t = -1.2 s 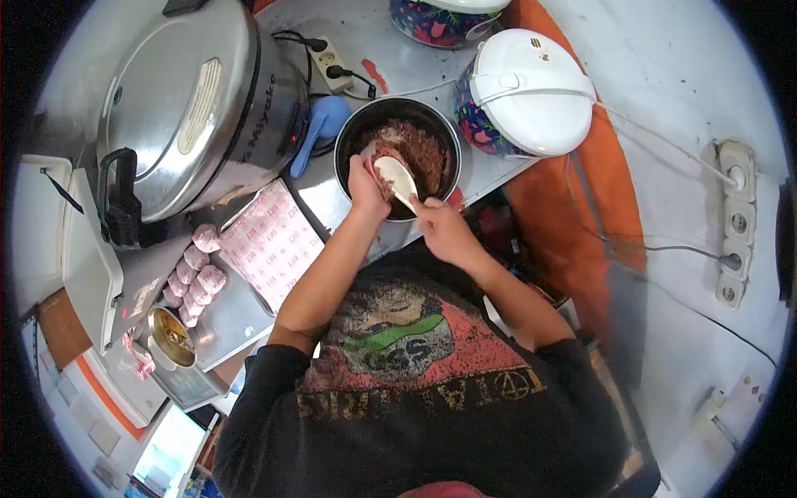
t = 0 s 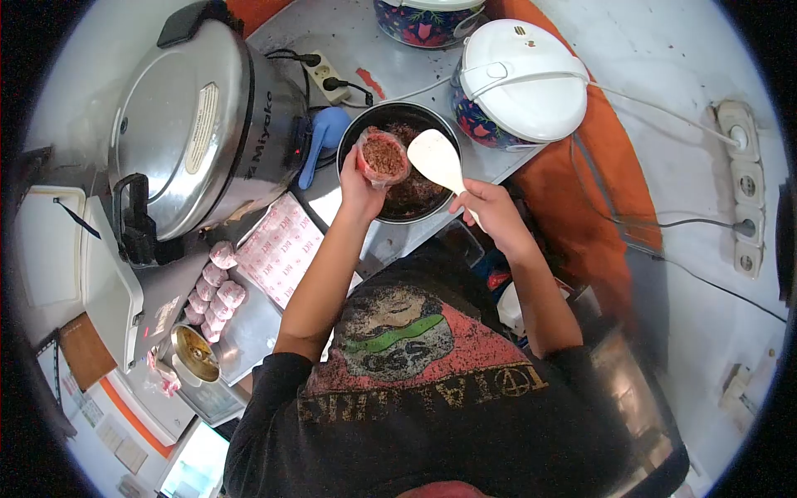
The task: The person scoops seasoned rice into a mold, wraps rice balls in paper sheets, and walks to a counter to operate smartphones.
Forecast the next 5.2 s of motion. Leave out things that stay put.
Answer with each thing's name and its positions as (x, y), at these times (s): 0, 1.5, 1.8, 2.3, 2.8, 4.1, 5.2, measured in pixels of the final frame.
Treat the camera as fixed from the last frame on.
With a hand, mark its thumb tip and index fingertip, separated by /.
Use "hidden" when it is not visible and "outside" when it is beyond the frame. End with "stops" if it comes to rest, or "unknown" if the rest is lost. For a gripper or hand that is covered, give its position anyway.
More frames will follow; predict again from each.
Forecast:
white plastic rice paddle: (441, 167) (406, 185) (406, 185) (406, 185) hidden hidden hidden
small red rice mold with plastic lining: (381, 158) (291, 270) (291, 270) (291, 270) hidden hidden hidden
left hand: (355, 150)/(377, 135) (299, 295)/(270, 265) (346, 359)/(329, 346) (370, 397)/(370, 390) (429, 432)/(432, 425) (478, 494)/(479, 491) outside
right hand: (461, 195)/(448, 193) (381, 382)/(383, 373) (395, 447)/(395, 444) outside (394, 496)/(394, 494) outside outside

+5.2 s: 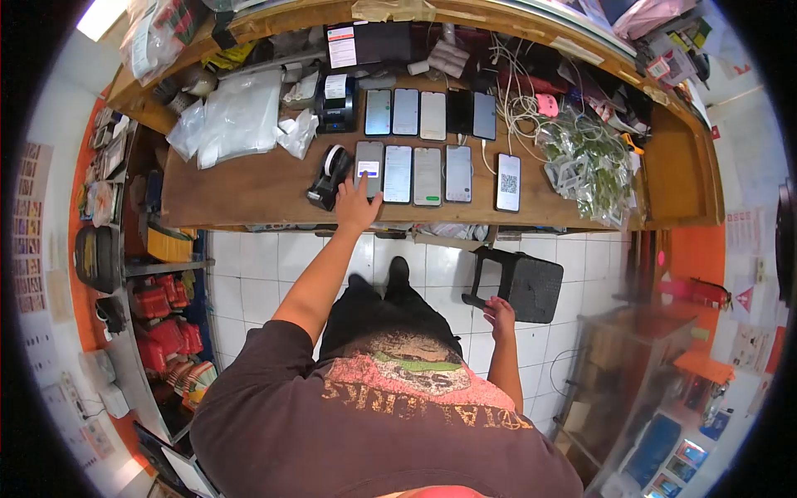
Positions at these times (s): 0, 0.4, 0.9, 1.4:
left hand: (381, 196)/(364, 173) (365, 210)/(355, 184) (264, 211)/(242, 192) (264, 208)/(242, 191)
right hand: (493, 301)/(492, 297) (435, 210)/(432, 210) (355, 70)/(354, 65) (361, 56)/(365, 53)

